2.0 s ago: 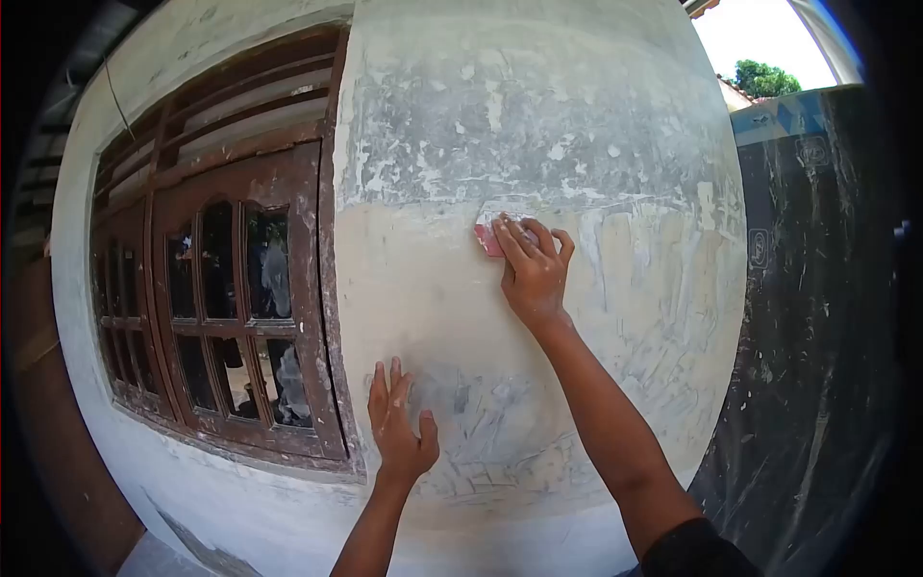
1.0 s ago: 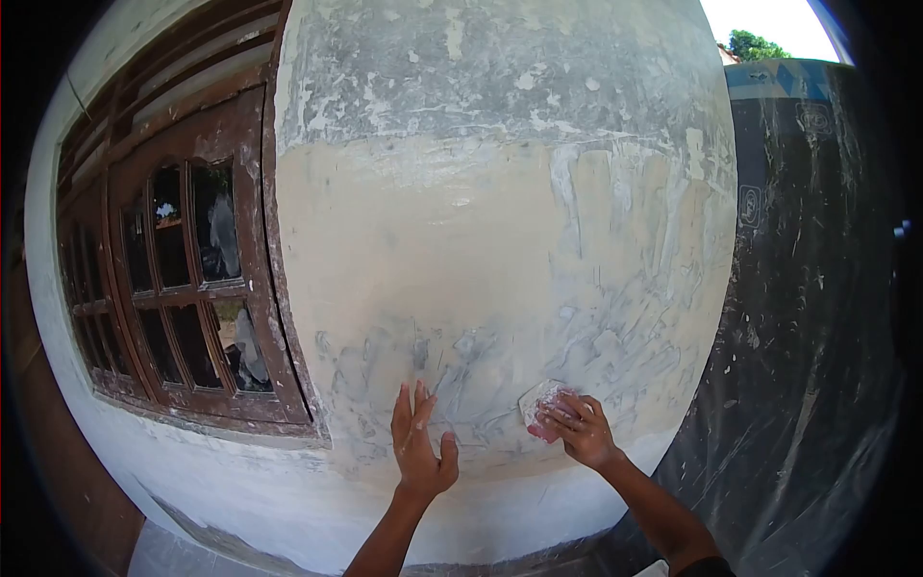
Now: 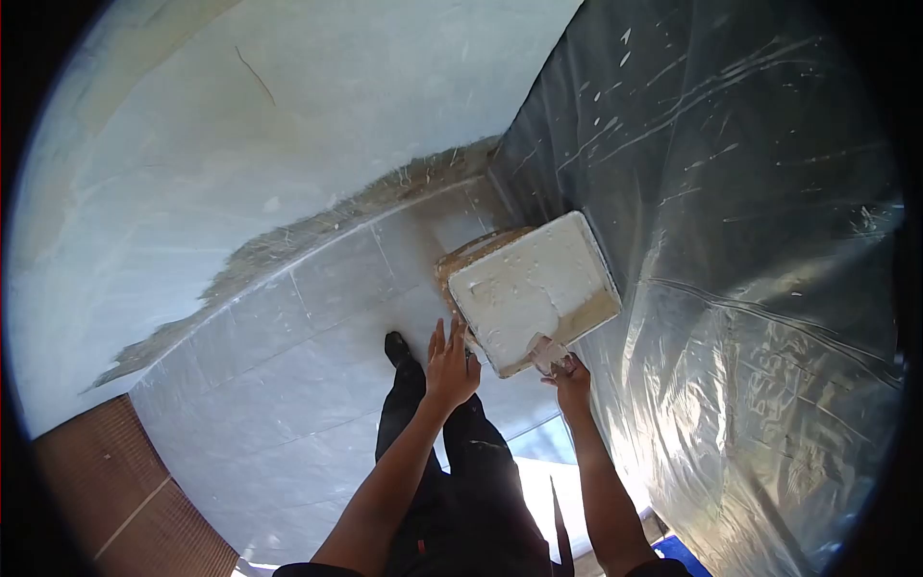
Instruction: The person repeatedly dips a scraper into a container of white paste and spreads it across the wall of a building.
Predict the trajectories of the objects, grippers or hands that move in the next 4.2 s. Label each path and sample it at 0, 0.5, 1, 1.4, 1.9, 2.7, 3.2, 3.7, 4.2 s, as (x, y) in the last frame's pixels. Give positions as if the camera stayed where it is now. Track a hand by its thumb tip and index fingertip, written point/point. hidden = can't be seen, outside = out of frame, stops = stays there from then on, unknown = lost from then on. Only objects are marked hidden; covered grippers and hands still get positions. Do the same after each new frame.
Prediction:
small pink paste-covered scraper: (548, 355) (536, 386) (545, 400) (560, 329) (521, 354) (522, 361) (526, 357) (540, 347) (530, 345)
left hand: (470, 358)/(459, 321) (479, 370)/(474, 330) (471, 370)/(456, 332) (487, 374)/(470, 354) (471, 356)/(496, 373) stops
right hand: (551, 365)/(552, 349) (534, 402)/(530, 388) (549, 408)/(553, 395) (571, 331)/(563, 320) (531, 354)/(524, 353) (533, 360)/(522, 363) (544, 352)/(530, 354) (557, 342)/(543, 341) (550, 345)/(531, 342)

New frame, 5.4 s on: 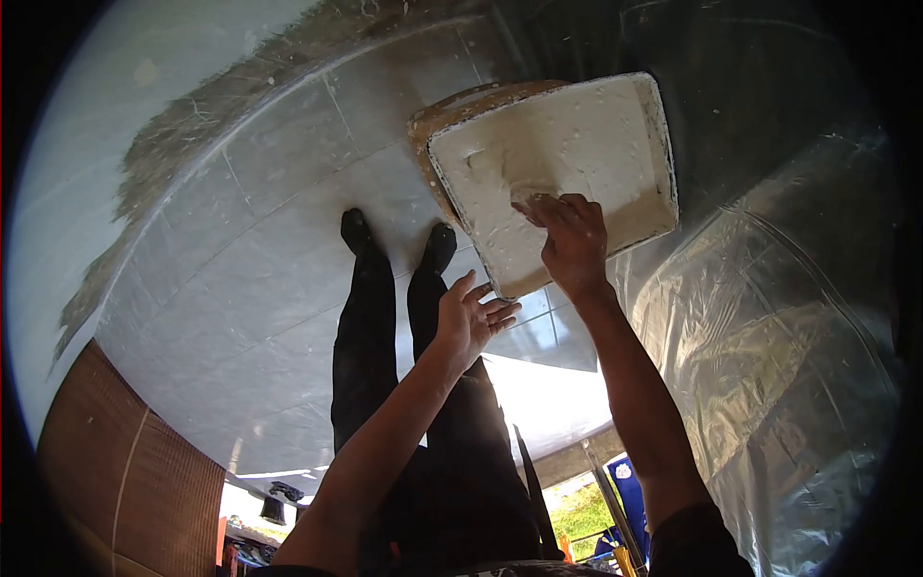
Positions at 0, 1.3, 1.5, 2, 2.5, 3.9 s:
small pink paste-covered scraper: (532, 203) (480, 147) (490, 137) (460, 163) (512, 145) (605, 103)
left hand: (471, 272)/(498, 286) (410, 172)/(452, 185) (414, 174)/(447, 179) (420, 176)/(445, 178) (432, 174)/(456, 169) (455, 161)/(440, 150)
right hand: (557, 227)/(534, 201) (498, 164)/(474, 149) (505, 162)/(483, 147) (486, 172)/(459, 162) (532, 158)/(510, 148) (626, 131)/(607, 108)

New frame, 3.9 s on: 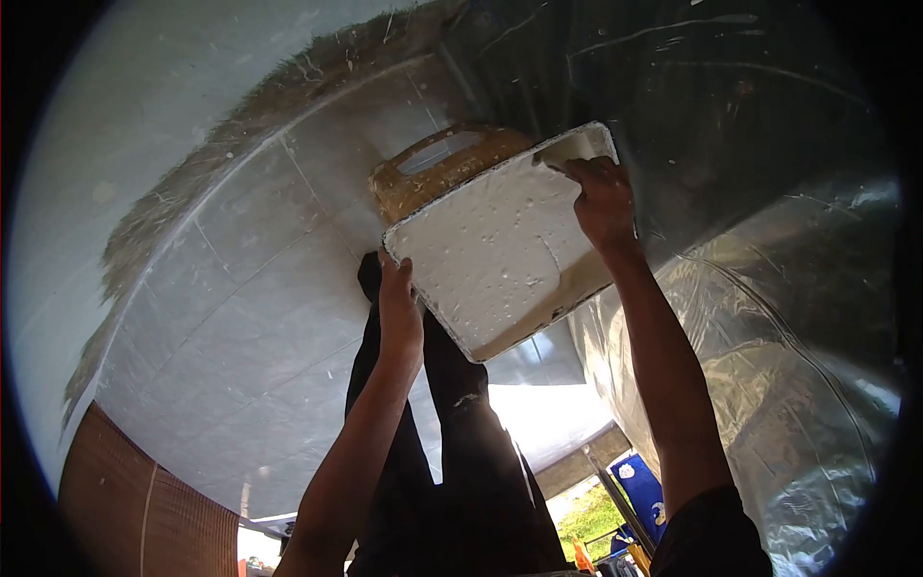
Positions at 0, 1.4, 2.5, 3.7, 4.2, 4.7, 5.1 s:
small pink paste-covered scraper: (557, 160) (604, 240) (590, 227) (575, 225) (584, 226) (578, 241) (584, 218)
left hand: (409, 259)/(397, 238) (408, 258)/(380, 247) (408, 264)/(379, 243) (414, 267)/(378, 245) (415, 269)/(383, 248) (418, 270)/(386, 253) unknown
right hand: (580, 186)/(558, 166) (609, 254)/(609, 234) (587, 245)/(586, 225) (585, 243)/(580, 219) (591, 239)/(585, 217) (588, 259)/(582, 235) (595, 235)/(590, 209)

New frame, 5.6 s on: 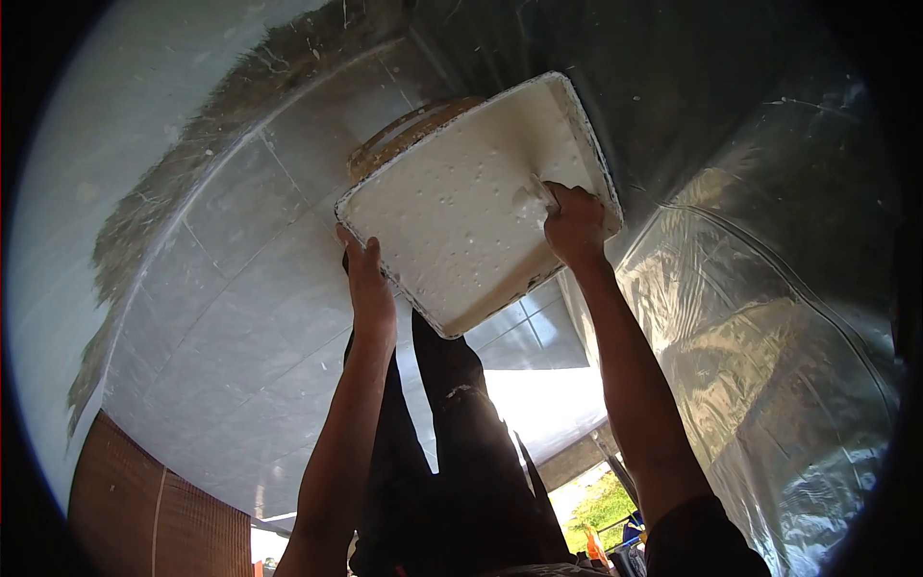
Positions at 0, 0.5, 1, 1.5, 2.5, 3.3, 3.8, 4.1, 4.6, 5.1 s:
small pink paste-covered scraper: (542, 196) (516, 212) (544, 172) (562, 169) (547, 153) (568, 168) (552, 202) (580, 213) (555, 207) (553, 269)
right hand: (555, 206)/(548, 184) (528, 216)/(524, 194) (552, 179)/(545, 153) (571, 181)/(565, 157) (552, 167)/(544, 138) (581, 182)/(574, 156) (563, 209)/(561, 181) (600, 226)/(603, 194) (570, 226)/(573, 204) (569, 288)/(574, 258)

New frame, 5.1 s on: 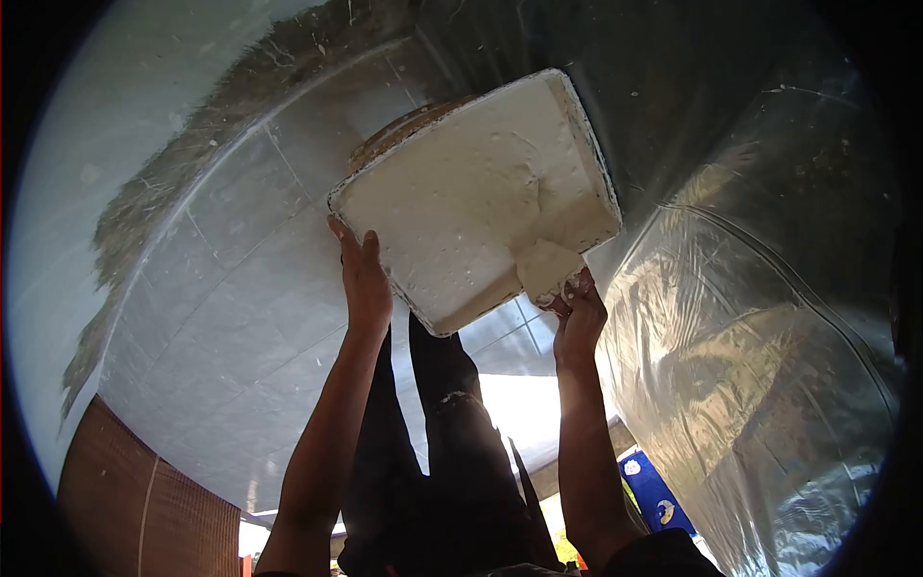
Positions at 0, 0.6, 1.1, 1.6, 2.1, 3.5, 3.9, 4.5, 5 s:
small pink paste-covered scraper: (548, 270) (548, 282) (549, 293) (539, 304) (528, 326) (545, 283) (535, 274) (529, 271) (530, 284)
right hand: (564, 290)/(570, 259) (567, 301)/(572, 278) (565, 311)/(568, 291) (551, 325)/(558, 307) (542, 344)/(545, 321) (562, 308)/(554, 286) (539, 298)/(532, 280) (517, 293)/(513, 281) (517, 305)/(516, 291)

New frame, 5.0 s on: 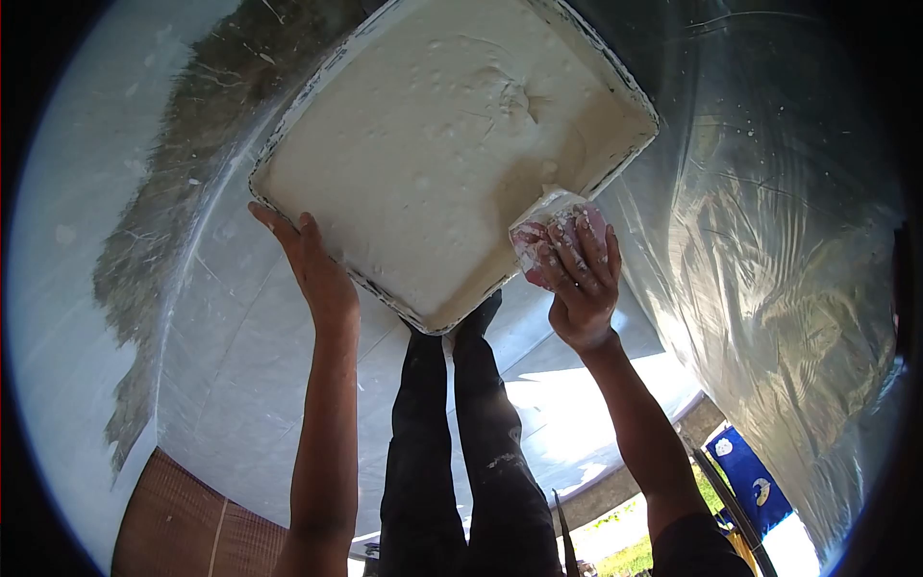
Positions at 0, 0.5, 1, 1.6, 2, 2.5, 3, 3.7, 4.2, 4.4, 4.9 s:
small pink paste-covered scraper: (554, 235) (545, 262) (558, 271) (570, 277) (556, 303) (559, 306) (632, 489) hidden hidden hidden hidden
right hand: (544, 271)/(534, 248) (526, 294)/(520, 271) (564, 310)/(563, 266) (596, 292)/(583, 272) (586, 324)/(572, 298) (592, 334)/(577, 300) (696, 527)/(664, 410) unknown

